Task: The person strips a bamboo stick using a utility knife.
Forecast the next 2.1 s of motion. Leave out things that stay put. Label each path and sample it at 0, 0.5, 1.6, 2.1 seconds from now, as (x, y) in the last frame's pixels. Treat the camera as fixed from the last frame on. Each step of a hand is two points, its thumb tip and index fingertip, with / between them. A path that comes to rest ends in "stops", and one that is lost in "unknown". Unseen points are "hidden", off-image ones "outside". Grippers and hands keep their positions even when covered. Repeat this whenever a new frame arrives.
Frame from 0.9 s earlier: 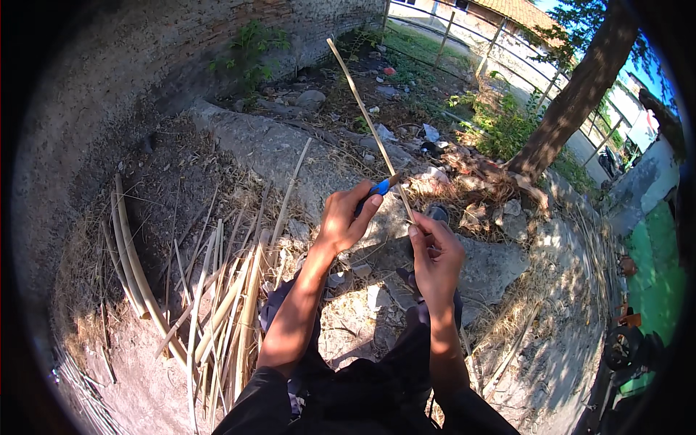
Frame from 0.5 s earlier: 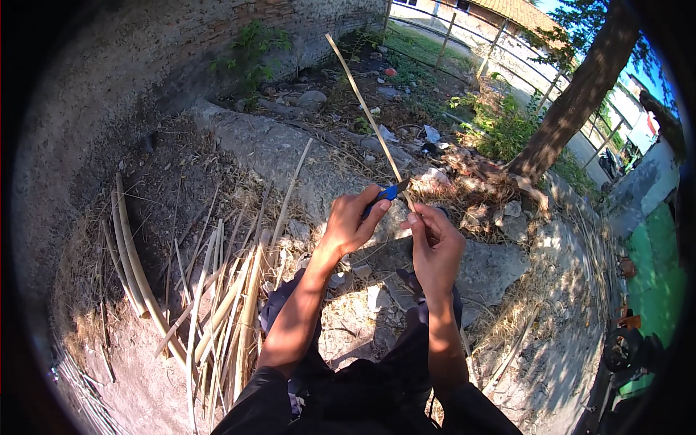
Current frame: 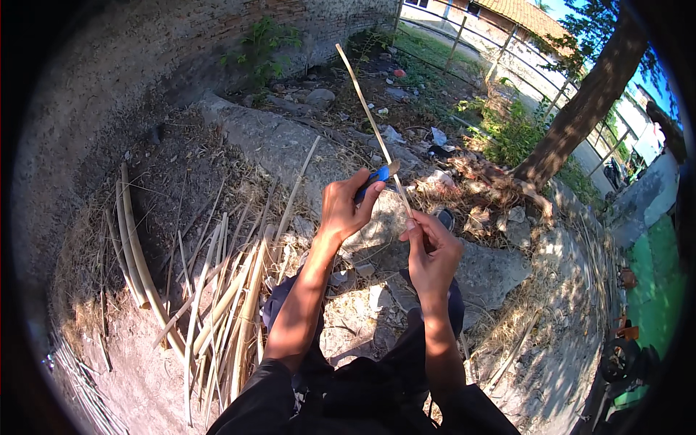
thin bamboo stick: (377, 135) (396, 156) (386, 149) (381, 140)
blue utility knife: (380, 175) (393, 183) (379, 176) (375, 177)
right hand: (413, 223)/(411, 213) (426, 239)/(427, 231) (428, 239)/(421, 232) (423, 233)/(412, 228)

